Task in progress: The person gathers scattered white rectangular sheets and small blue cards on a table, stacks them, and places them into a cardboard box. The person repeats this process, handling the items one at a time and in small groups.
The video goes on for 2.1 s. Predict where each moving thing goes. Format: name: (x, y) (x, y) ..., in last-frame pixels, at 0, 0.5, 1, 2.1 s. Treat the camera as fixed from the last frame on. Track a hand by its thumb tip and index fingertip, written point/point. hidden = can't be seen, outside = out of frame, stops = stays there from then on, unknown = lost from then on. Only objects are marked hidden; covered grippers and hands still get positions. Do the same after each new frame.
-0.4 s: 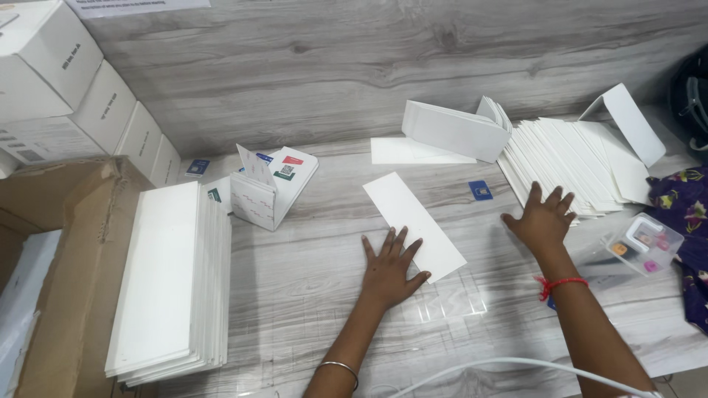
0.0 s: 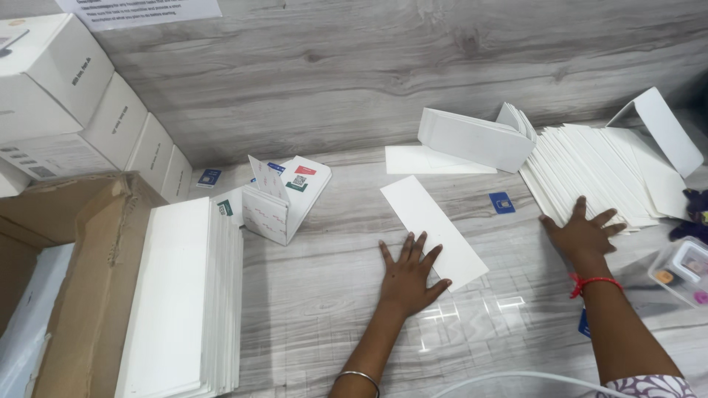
bunch of white rectangular sheets: (577, 180) (564, 185) (557, 204) (545, 212)
right hand: (541, 219)/(584, 198) (529, 220)/(567, 200) (508, 241)/(546, 219) (521, 207)/(559, 190)

